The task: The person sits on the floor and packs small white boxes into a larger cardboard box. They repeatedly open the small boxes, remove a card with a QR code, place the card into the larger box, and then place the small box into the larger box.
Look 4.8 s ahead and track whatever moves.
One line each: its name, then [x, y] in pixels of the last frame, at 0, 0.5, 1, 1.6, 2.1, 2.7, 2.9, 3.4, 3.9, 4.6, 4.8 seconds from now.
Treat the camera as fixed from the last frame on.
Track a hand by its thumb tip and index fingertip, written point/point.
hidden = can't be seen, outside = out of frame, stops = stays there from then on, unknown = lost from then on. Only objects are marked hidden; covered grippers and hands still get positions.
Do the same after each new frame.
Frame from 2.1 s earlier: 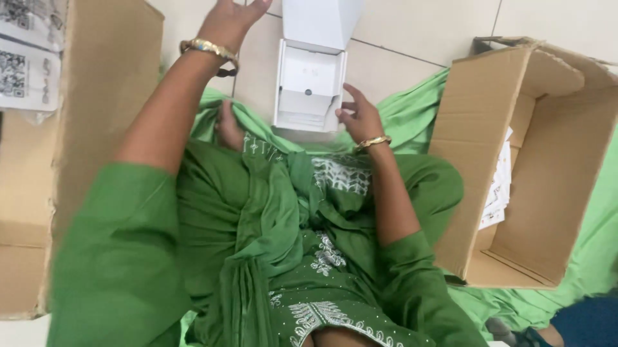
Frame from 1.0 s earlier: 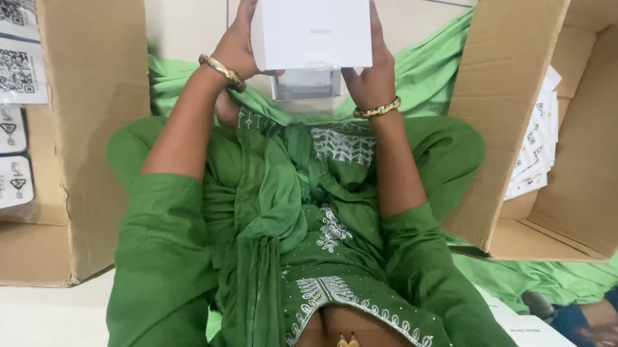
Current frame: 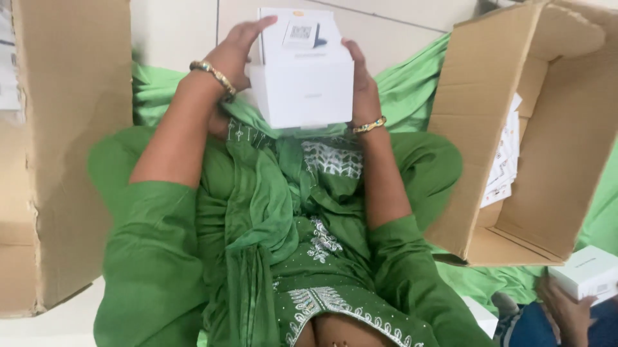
white JioVoiceBox box: [304, 69] [292, 67] [292, 65] [304, 35] [300, 36] [301, 38] [305, 35] [328, 14] outside outside outside
left hand: [247, 74]/[273, 18] [250, 52]/[235, 7] [272, 115]/[250, 89] [293, 76]/[270, 66] [285, 84]/[262, 54] [286, 86]/[278, 69] [280, 90]/[260, 31] [272, 60]/outside [443, 193]/[526, 176] [422, 315]/[473, 325] [413, 316]/[457, 304]
right hand: [339, 75]/[350, 38] [328, 79]/[339, 47] [311, 108]/[321, 73] [325, 73]/[333, 59] [314, 83]/[330, 57] [313, 87]/[330, 57] [314, 92]/[345, 41] [323, 73]/[337, 6] [479, 230]/[576, 241] outside [451, 334]/[494, 338]

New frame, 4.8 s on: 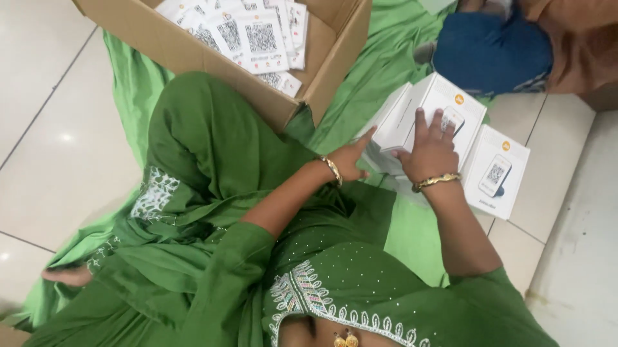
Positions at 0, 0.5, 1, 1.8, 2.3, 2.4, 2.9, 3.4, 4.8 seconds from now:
white JioVoiceBox box: [436, 120] [418, 108] [342, 171] stops
white JioVoiceBox box: hidden hidden [29, 142] [84, 167] [87, 170] [87, 173] [88, 176] [86, 169] [86, 169]
QR code card: hidden hidden hidden hidden hidden hidden [65, 186] [95, 145] [63, 126]
left hand: [367, 176]/[375, 124] [362, 170]/[362, 118] [60, 173]/[13, 190] [59, 195]/[47, 198] [59, 197]/[90, 201] [44, 204]/[95, 205] [46, 204]/[18, 207] [135, 154]/[68, 162] [98, 206]/[24, 214]
right hand: [393, 154]/[421, 108] [368, 130]/[391, 86] [91, 156]/[68, 120] [84, 183]/[100, 152] [112, 216]/[80, 158] [110, 226]/[73, 172] [7, 142]/outside [145, 130]/[144, 110] [68, 169]/[48, 146]

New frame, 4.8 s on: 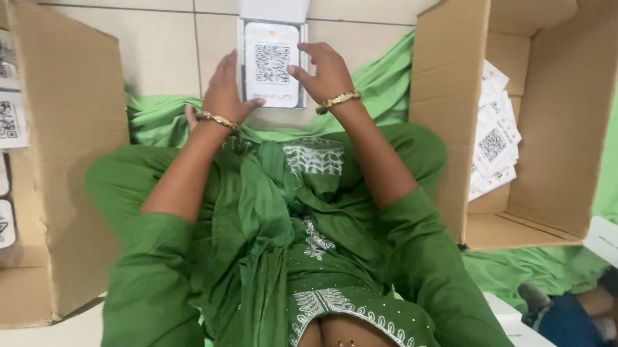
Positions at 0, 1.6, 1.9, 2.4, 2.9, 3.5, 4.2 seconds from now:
white JioVoiceBox box: [271, 67] [271, 67] [271, 67] [271, 67] [271, 67] [249, 77] [245, 72]
plastic-wrapped QR speaker device: [271, 64] outside outside outside [4, 168] stops
left hand: [261, 98]/[232, 47] outside outside [19, 165]/[3, 167] outside outside/[208, 7] [245, 90]/[220, 31]
right hand: [293, 68]/[305, 43] outside [33, 187]/[18, 169] [25, 185]/[3, 169] [125, 106]/[114, 84] [294, 110]/[297, 80] [291, 74]/[312, 28]

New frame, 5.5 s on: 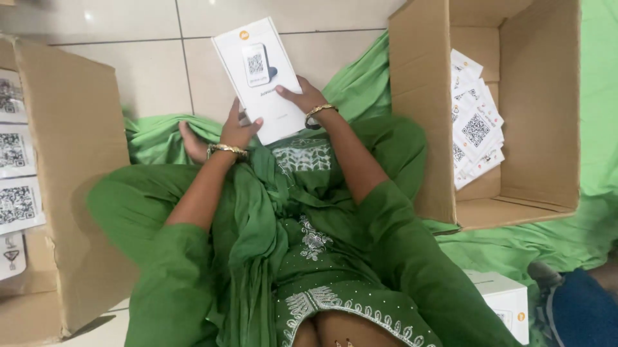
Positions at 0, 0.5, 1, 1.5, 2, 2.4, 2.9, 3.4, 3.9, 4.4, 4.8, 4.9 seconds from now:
white JioVoiceBox box: [259, 79] [259, 78] [260, 78] [262, 72] [258, 68] [283, 65] [484, 151] [509, 245] [514, 294] [533, 326] [507, 326] [507, 326]
left hand: [261, 119]/[237, 99] [250, 112]/[245, 107] [253, 114]/[244, 109] [258, 122]/[222, 76] [236, 111]/[229, 72] [261, 113]/[259, 68] [456, 194]/[461, 126] [533, 279]/[511, 221] [483, 316]/[494, 284] [477, 317]/[498, 291] [440, 248]/[453, 223] [404, 205]/[411, 182]
right hand: [276, 90]/[287, 77] [282, 100]/[289, 94] [283, 102]/[288, 95] [280, 114]/[297, 59] [293, 104]/[282, 65] [312, 114]/[315, 70] [530, 280]/[590, 245] [570, 321]/outside outside/[582, 345] [520, 316]/[558, 310] [514, 287]/[556, 289] [485, 247]/[517, 235]

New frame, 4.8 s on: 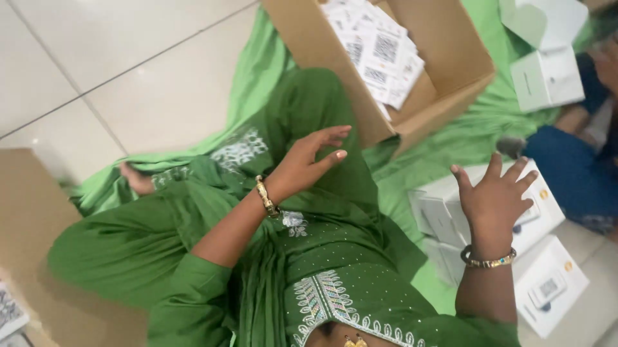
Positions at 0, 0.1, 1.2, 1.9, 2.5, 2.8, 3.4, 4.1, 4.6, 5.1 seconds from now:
white JioVoiceBox box: hidden hidden hidden hidden hidden hidden hidden [180, 85] [192, 100] [180, 83]
left hand: [343, 157]/[348, 127] [288, 129]/[288, 103] [174, 123]/[166, 111] [176, 132]/[165, 122] [28, 213]/[6, 214] [8, 215]/[14, 218] [5, 233]/[7, 236] [131, 117]/[98, 114] [184, 119]/[139, 104] [189, 110]/[168, 110]
right hand: [449, 168]/[490, 152] [404, 140]/[430, 115] [202, 103]/[193, 85] [211, 125]/[203, 109] [139, 161]/[125, 149] [186, 137]/[177, 125] [199, 128]/[193, 116] [205, 76]/[216, 35] [206, 84]/[215, 45] [202, 96]/[221, 83]

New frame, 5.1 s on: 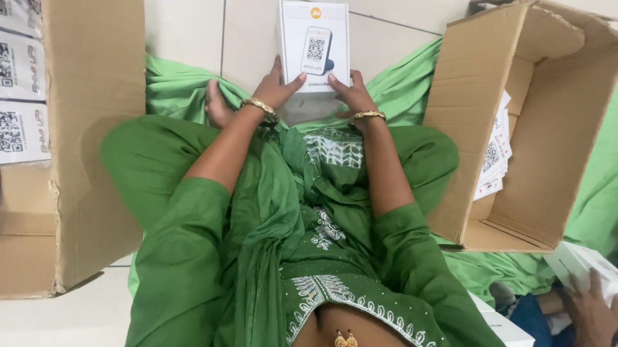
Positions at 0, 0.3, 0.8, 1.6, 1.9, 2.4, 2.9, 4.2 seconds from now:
white JioVoiceBox box: [315, 48] [311, 44] [318, 34] [320, 31] [322, 30] [316, 38] [311, 41] [337, 25]
QR code card: hidden hidden hidden [322, 30] [322, 30] [317, 37] [324, 39] [497, 139]
left hand: [305, 77]/[277, 56] [296, 62]/[273, 55] [301, 75]/[293, 100] [294, 67]/[284, 27] [294, 62]/[286, 37] [287, 58]/[281, 23] [303, 60]/[281, 15] [493, 97]/[486, 90]
right hand: [329, 76]/[344, 73] [336, 72]/[344, 67] [329, 108]/[336, 70] outside [341, 29]/[355, 7] [327, 50]/[348, 26] [337, 45]/[338, 40] [526, 159]/[558, 157]

